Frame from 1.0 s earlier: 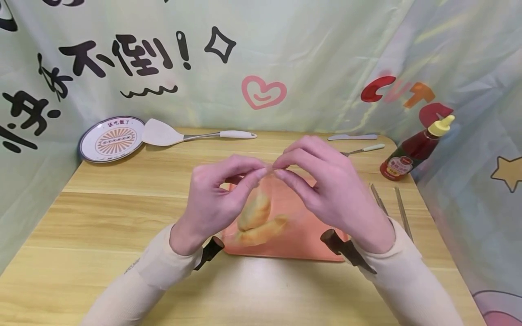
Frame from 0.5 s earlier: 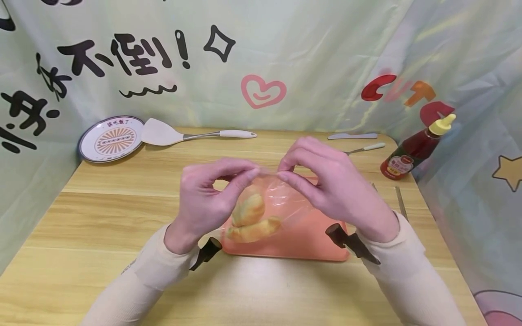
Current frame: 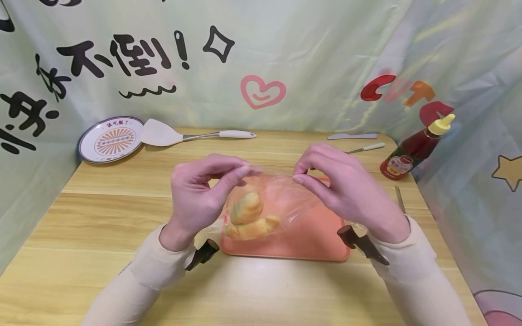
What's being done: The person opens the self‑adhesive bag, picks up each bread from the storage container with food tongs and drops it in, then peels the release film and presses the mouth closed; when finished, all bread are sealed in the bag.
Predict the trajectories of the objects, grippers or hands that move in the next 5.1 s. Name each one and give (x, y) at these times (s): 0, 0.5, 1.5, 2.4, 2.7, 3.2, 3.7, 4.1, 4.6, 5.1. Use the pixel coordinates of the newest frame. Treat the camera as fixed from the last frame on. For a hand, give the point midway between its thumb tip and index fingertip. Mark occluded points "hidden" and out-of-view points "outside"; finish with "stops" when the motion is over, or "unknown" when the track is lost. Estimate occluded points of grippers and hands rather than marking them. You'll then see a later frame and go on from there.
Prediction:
clear plastic bag of bread: (259, 205) (257, 203) (250, 198) (235, 195) (224, 194) (190, 205) (176, 208) (176, 200) (180, 205) (179, 206)
left hand: (252, 169) (243, 166) (217, 152) (189, 147) (164, 148) (129, 155) (137, 160) (147, 149) (160, 160) (161, 164)
right hand: (300, 180) (312, 183) (338, 181) (310, 189) (297, 183) (257, 185) (224, 184) (224, 165) stops

